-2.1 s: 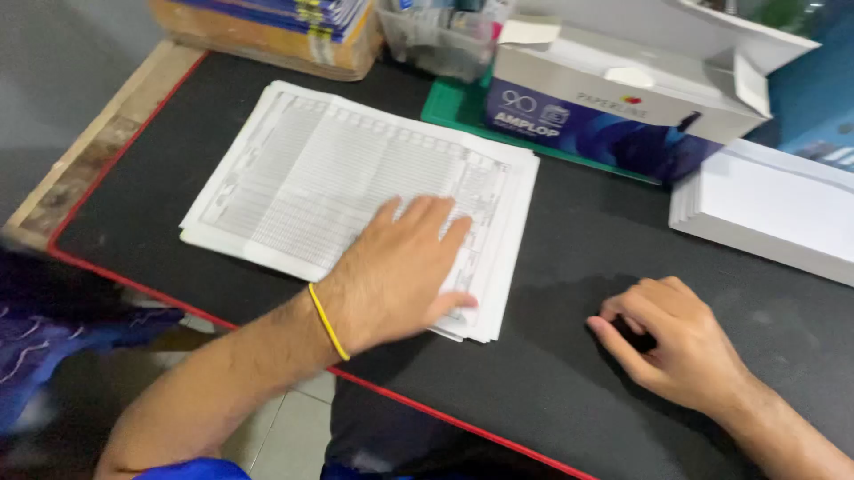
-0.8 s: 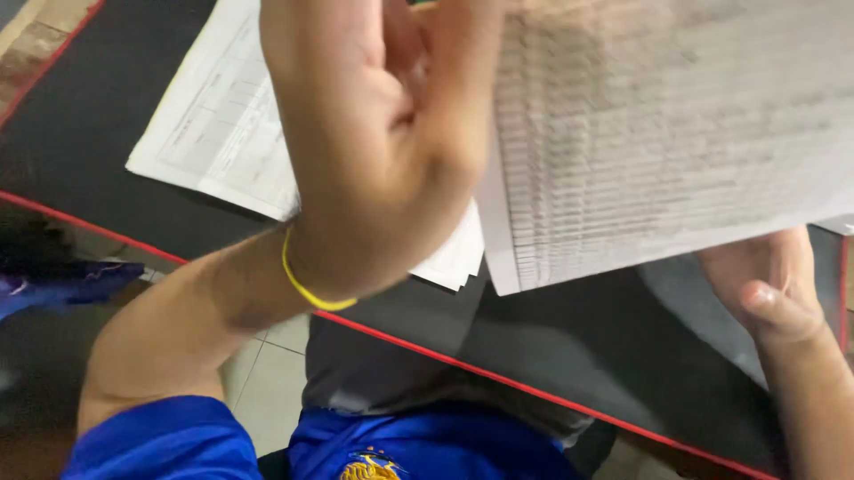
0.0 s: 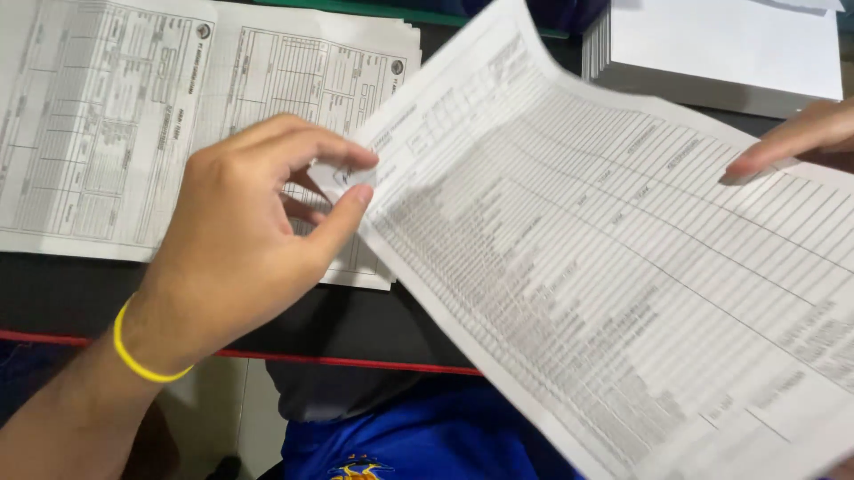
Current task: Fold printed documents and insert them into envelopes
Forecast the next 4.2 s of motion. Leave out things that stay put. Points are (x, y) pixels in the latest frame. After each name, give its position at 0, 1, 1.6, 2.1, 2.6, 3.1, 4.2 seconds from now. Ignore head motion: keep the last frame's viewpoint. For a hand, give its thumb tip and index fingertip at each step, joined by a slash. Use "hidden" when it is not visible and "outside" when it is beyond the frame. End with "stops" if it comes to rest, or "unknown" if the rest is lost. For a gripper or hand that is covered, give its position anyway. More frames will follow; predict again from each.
printed form sheet with grid table: (614, 267) (564, 233) (575, 254) (559, 280) (559, 269) (566, 250) (560, 248)
left hand: (365, 193)/(376, 172) (507, 141)/(490, 70) (587, 162)/(539, 161) (529, 208)/(548, 200) (529, 205)/(560, 153) (536, 193)/(574, 144) (536, 203)/(579, 153)

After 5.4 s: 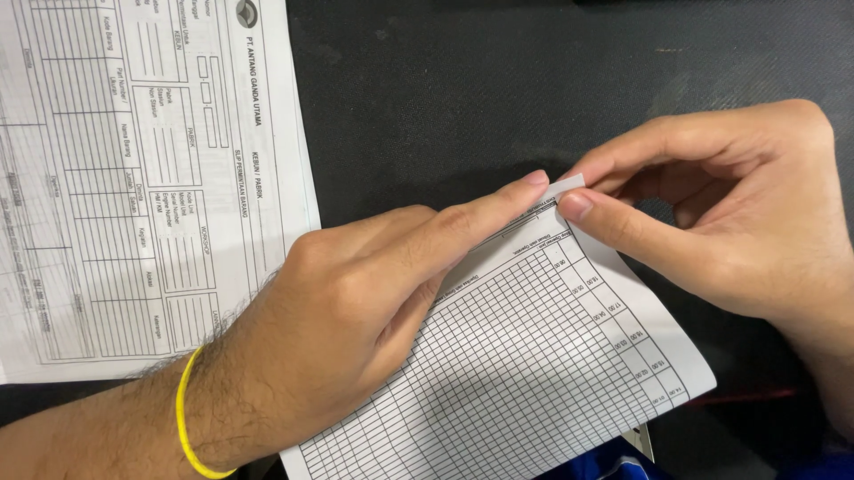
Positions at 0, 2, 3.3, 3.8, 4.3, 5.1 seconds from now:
printed form sheet with grid table: (520, 367) (612, 244) (547, 224) (577, 249) (539, 218) (545, 241)
left hand: (464, 258)/(531, 182) (426, 198)/(461, 144) (416, 157)/(398, 139) (459, 284)/(408, 236) (443, 267)/(420, 182) (448, 301)/(427, 189)
right hand: (559, 200)/(566, 181) (789, 70)/(794, 68) unknown

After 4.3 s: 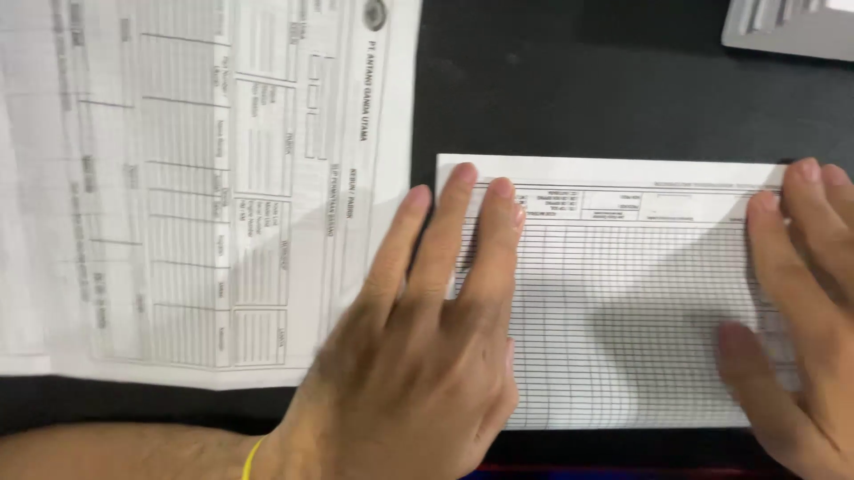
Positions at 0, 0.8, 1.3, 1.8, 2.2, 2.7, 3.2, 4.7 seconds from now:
printed form sheet with grid table: (627, 293) (613, 304) (603, 304) (584, 323) (574, 317) (580, 309) (590, 323) (585, 317)
left hand: (508, 321)/(496, 225) (496, 345)/(493, 224) (519, 357)/(513, 229) (514, 413)/(492, 247) (506, 419)/(483, 249) (502, 418)/(481, 236) (529, 414)/(451, 261) (448, 429)/(447, 242)

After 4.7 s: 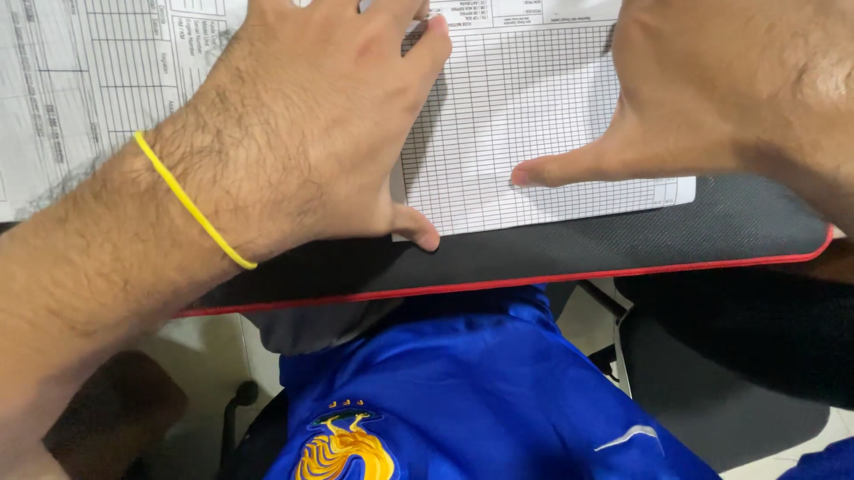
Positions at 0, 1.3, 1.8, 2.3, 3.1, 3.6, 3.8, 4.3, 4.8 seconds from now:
printed form sheet with grid table: (527, 100) (542, 97) (553, 102) (551, 95) (542, 97) (553, 98) (560, 99) (567, 96) (579, 96)
left hand: (431, 250)/(398, 41) (479, 240)/(443, 28) (479, 240)/(441, 16) (484, 238)/(439, 21) (481, 243)/(437, 12) (456, 273)/(464, 11) (447, 269)/(498, 36) (481, 219)/(462, 180) (464, 117)/outside
right hand: (522, 187)/(706, 117) (529, 219)/(696, 72) unknown

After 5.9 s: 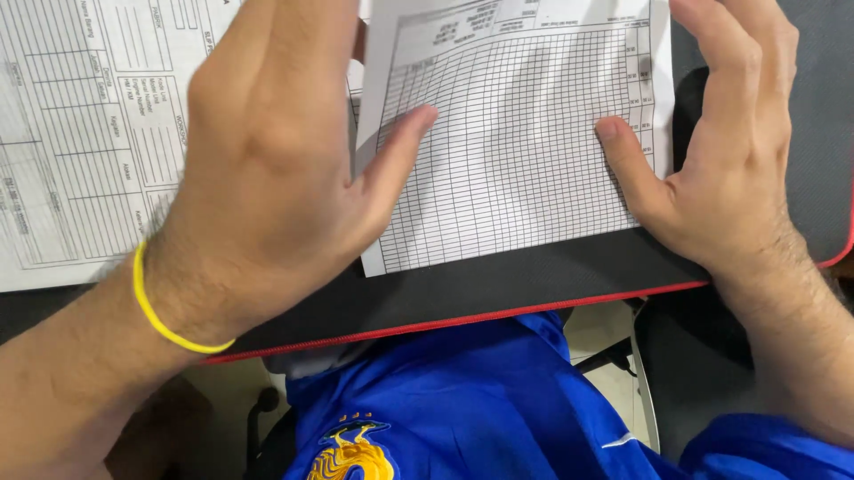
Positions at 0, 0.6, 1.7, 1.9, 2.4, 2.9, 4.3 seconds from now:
printed form sheet with grid table: (514, 127) (499, 121) (483, 111) (488, 113) (477, 136) stops
left hand: (418, 98)/(369, 20) (426, 238)/(471, 198) (582, 221)/(589, 184) (592, 229)/(599, 187) (585, 255)/(605, 207) (541, 230)/(602, 209) (562, 233)/(608, 205)
right hand: (604, 109)/(681, 6) (699, 130)/(688, 121) (631, 163)/(650, 112) (634, 162)/(648, 114) (632, 191)/(628, 137) (633, 195)/(638, 157) (635, 195)/(637, 165)

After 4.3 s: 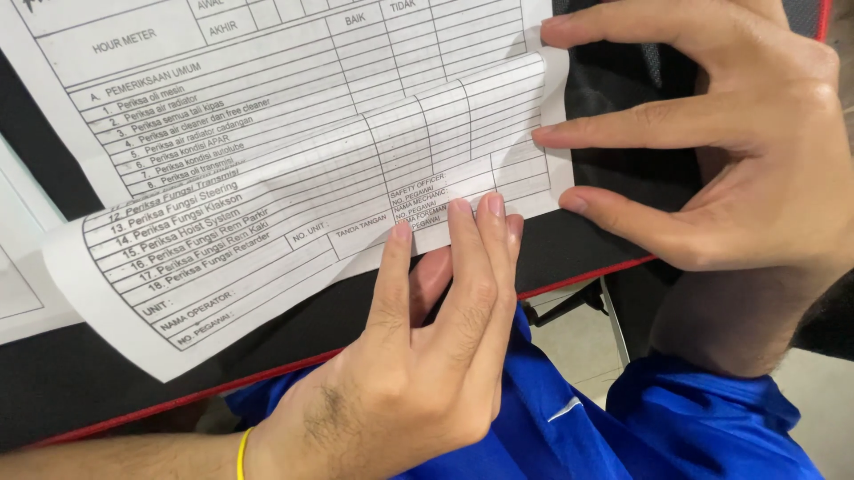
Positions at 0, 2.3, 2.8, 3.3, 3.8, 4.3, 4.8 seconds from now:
printed form sheet with grid table: (320, 133) (258, 146) (268, 146) (342, 137) (337, 158) (345, 153) (346, 157)
left hand: (448, 258)/(509, 207) (337, 272)/(304, 251) (351, 267)/(302, 252) (350, 290)/(348, 260) (435, 357)/(405, 257) stops

